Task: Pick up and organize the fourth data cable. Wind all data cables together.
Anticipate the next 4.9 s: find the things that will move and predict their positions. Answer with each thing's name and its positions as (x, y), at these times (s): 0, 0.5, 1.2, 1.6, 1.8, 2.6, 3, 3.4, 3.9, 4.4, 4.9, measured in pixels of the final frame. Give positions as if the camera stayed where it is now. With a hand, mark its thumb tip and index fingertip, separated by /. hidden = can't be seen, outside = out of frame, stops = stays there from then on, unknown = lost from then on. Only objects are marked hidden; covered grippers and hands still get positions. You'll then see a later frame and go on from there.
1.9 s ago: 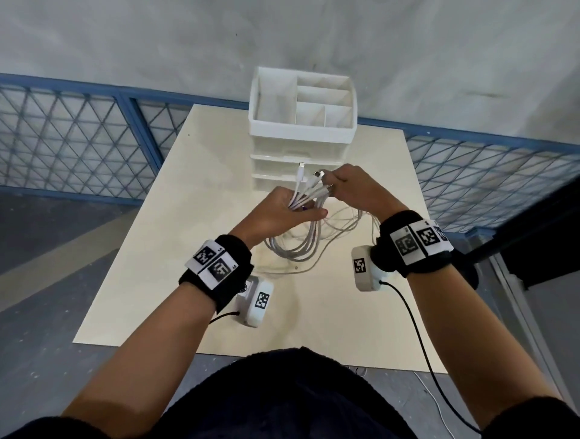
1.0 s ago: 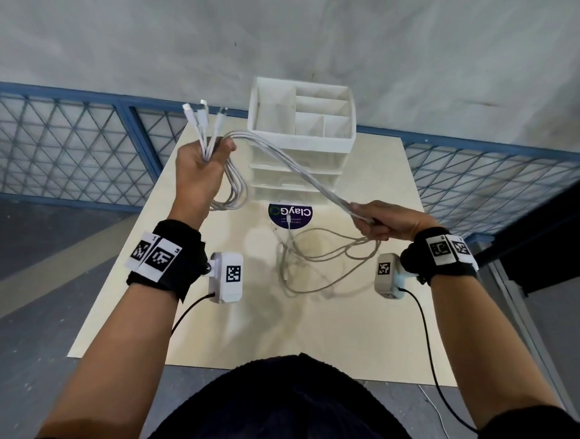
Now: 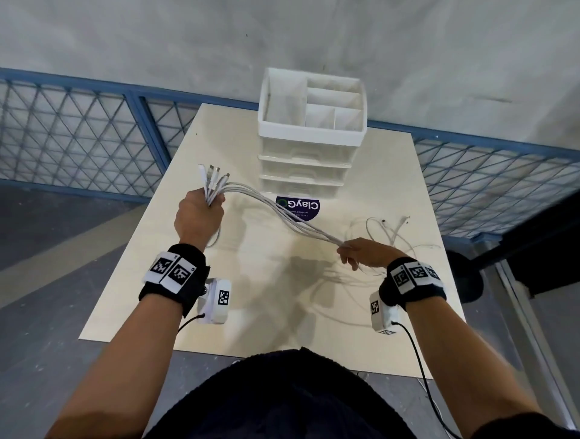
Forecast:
bundle of white data cables: (281, 213) (307, 233) (347, 230) (311, 275) (301, 274) (295, 274) (290, 273) (288, 271) (289, 211) (305, 204) (318, 178)
left hand: (220, 194)/(212, 201) (313, 247)/(314, 247) (310, 237)/(310, 242) (308, 214)/(307, 232) (301, 205)/(300, 221) (305, 203)/(310, 214) (306, 198)/(307, 205) (308, 186)/(302, 206) (231, 157)/(241, 170) (265, 190)/(272, 184) (269, 175)/(257, 203)
right hand: (338, 251)/(345, 264) (316, 232)/(319, 247) (435, 239)/(439, 243) (351, 229)/(356, 219) (309, 205)/(303, 198) (295, 194)/(290, 181) (299, 187)/(292, 167) (307, 174)/(297, 163) (295, 202)/(300, 222) (298, 187)/(308, 202) (325, 171)/(344, 190)

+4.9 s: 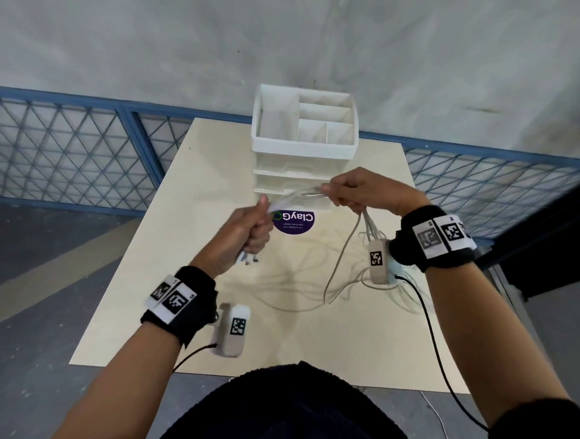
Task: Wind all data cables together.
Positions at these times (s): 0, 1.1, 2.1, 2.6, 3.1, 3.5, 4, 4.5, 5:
bundle of white data cables: (313, 195) (262, 211) (296, 225) (291, 228) (307, 234) (279, 206) (289, 215) (285, 219) (237, 197)
left hand: (263, 193)/(253, 221) (247, 179)/(261, 193) (310, 231)/(310, 225) (300, 239)/(304, 241) (321, 237)/(297, 254) (283, 201)/(278, 226) (299, 205)/(305, 222) (293, 207)/(311, 216) (231, 174)/(240, 189)
right hand: (319, 187)/(339, 205) (286, 226)/(301, 250) (295, 207)/(311, 235) (312, 201)/(332, 230) (302, 197)/(330, 209) (336, 200)/(330, 223) (302, 209)/(305, 237) (294, 210)/(301, 239) (285, 252)/(298, 272)

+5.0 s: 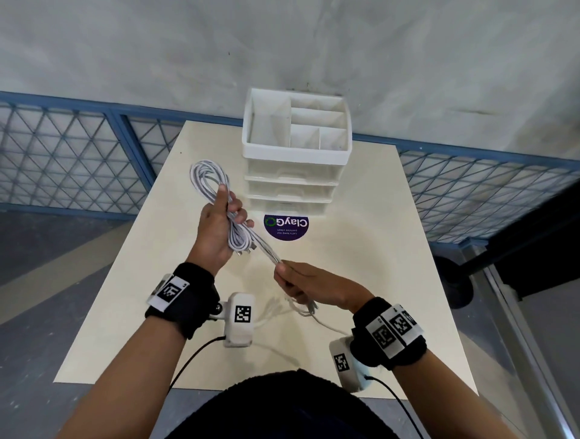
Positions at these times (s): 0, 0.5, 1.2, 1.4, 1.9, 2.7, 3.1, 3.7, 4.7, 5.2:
bundle of white data cables: (227, 208) (247, 222) (287, 258) (298, 264) (284, 263) (279, 248) (272, 252) (290, 263) (278, 233) (283, 236)
left hand: (220, 183)/(230, 199) (257, 206)/(255, 223) (323, 257)/(312, 253) (314, 283)/(313, 274) (293, 284)/(294, 275) (300, 240)/(305, 243) (305, 262)/(303, 255) (317, 281)/(308, 275) (306, 219)/(309, 239) (315, 232)/(310, 237)
right hand: (276, 264)/(290, 285) (281, 258)/(293, 271) (285, 226)/(302, 241) (283, 239)/(298, 223) (306, 213)/(317, 219) (302, 204)/(284, 202) (287, 220)/(280, 204) (293, 213)/(290, 220) (276, 275)/(272, 266) (278, 270)/(284, 266)

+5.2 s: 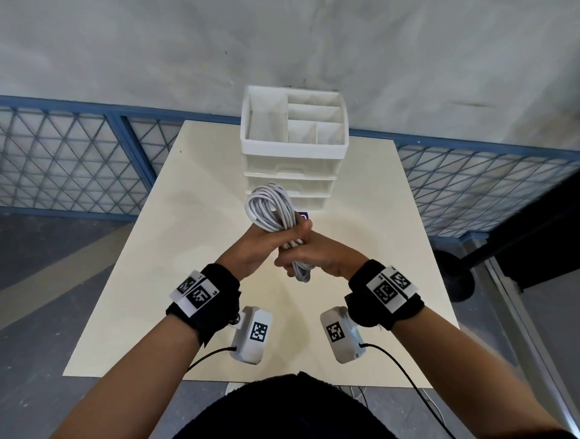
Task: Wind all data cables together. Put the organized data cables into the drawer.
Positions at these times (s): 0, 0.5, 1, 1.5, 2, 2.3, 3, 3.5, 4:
bundle of white data cables: (282, 228) (287, 242) (290, 240) (309, 232) (340, 224) (346, 217) (298, 193) (307, 193) (304, 193)
translucent plastic organizer drawer: (291, 186) (291, 186) (291, 186) (291, 186) (291, 186) (289, 186) (287, 202) stops
left hand: (313, 223)/(308, 228) (275, 176)/(273, 202) (270, 189)/(272, 194) (297, 189)/(297, 193) (288, 174)/(290, 186) (289, 180)/(294, 183) (290, 215)/(298, 217) stops
right hand: (278, 261)/(284, 258) (275, 272)/(292, 272) (293, 253)/(293, 246) (302, 241)/(312, 237) (335, 236)/(344, 239) (341, 229)/(350, 231) (303, 205)/(300, 199) (303, 200)/(307, 203) (301, 195)/(317, 193)

